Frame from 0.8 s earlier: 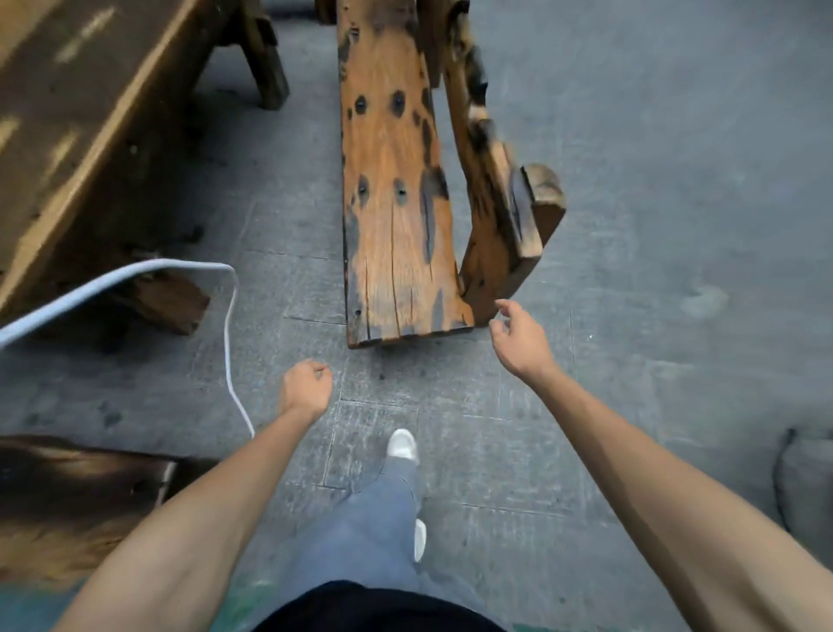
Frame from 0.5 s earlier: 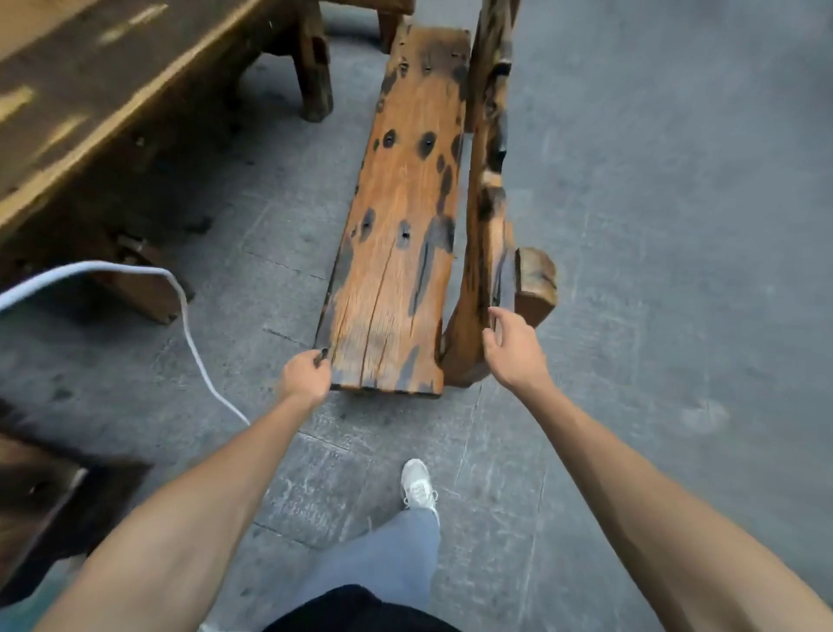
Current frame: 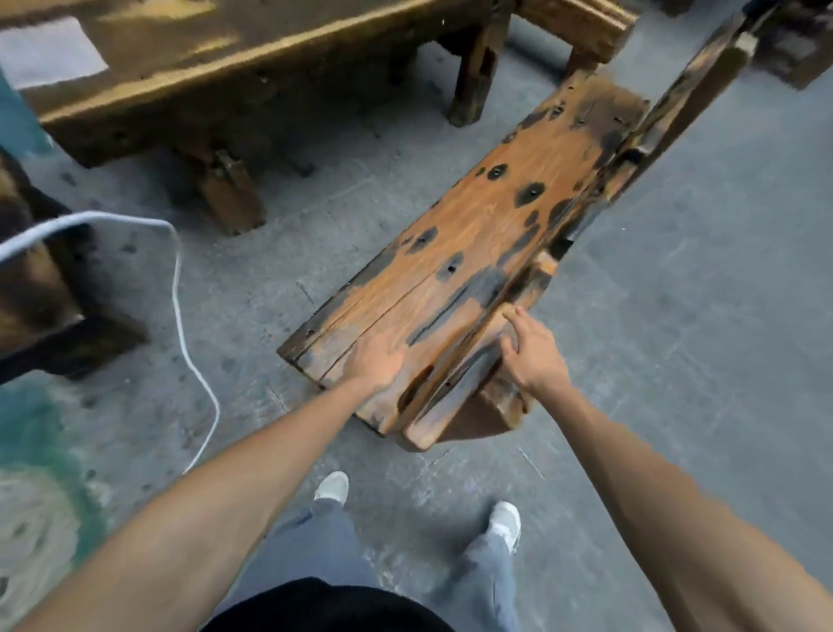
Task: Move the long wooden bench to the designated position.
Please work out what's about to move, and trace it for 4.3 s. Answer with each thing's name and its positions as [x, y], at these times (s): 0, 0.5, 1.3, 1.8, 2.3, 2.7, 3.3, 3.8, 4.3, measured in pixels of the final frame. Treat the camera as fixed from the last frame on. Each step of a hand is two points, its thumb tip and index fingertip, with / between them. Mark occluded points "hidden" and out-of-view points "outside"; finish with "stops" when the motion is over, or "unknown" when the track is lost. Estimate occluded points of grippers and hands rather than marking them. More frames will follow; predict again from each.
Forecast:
long wooden bench with backrest: [521, 222] [549, 229] [576, 276] [575, 287] [570, 275] [526, 258] [483, 251] [458, 210] [449, 184]
left hand: [403, 345]/[396, 332] [453, 368]/[440, 384] [465, 380]/[427, 381] [449, 381]/[427, 392] [429, 367]/[391, 359] [376, 339]/[343, 328] [321, 301]/[287, 296] [298, 280]/[262, 269] [299, 282]/[257, 272]
right hand: [506, 339]/[508, 316] [489, 314]/[496, 326] [496, 312]/[478, 287] [500, 314]/[481, 294] [482, 304]/[462, 273] [436, 279]/[419, 249] [388, 249]/[374, 218] [357, 234]/[341, 206] [353, 236]/[343, 210]

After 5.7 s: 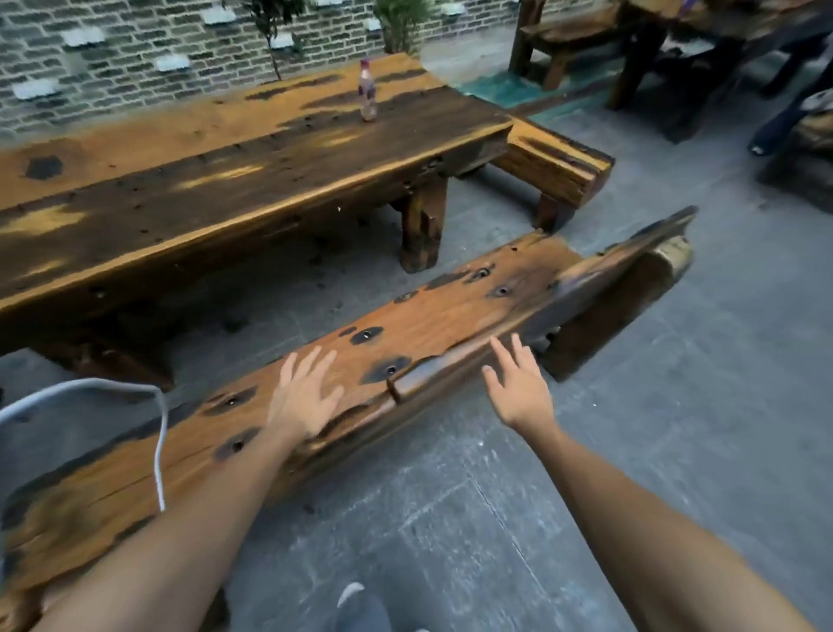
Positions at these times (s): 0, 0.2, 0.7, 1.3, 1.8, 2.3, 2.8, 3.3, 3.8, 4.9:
short orange and black wooden bench: [540, 154] [540, 154] [540, 154] [540, 154] [540, 154] [540, 154] [540, 154] [540, 154] [533, 147] [520, 160]
left hand: [340, 385]/[330, 352] [424, 324]/[414, 301] [590, 245]/[576, 238] [699, 193]/[681, 193] [696, 156]/[675, 156] [676, 124]/[656, 126] [654, 124]/[639, 132] [626, 136]/[624, 149] [590, 171]/[585, 179] [561, 184]/[553, 190]
right hand: [488, 366]/[495, 338] [567, 347]/[574, 329] [733, 306]/[740, 297] [827, 247]/[826, 245] [798, 172]/[791, 171] [747, 112]/[737, 113] [675, 88]/[662, 91] [611, 113]/[598, 119] [582, 148]/[570, 146] [563, 162]/[553, 163]

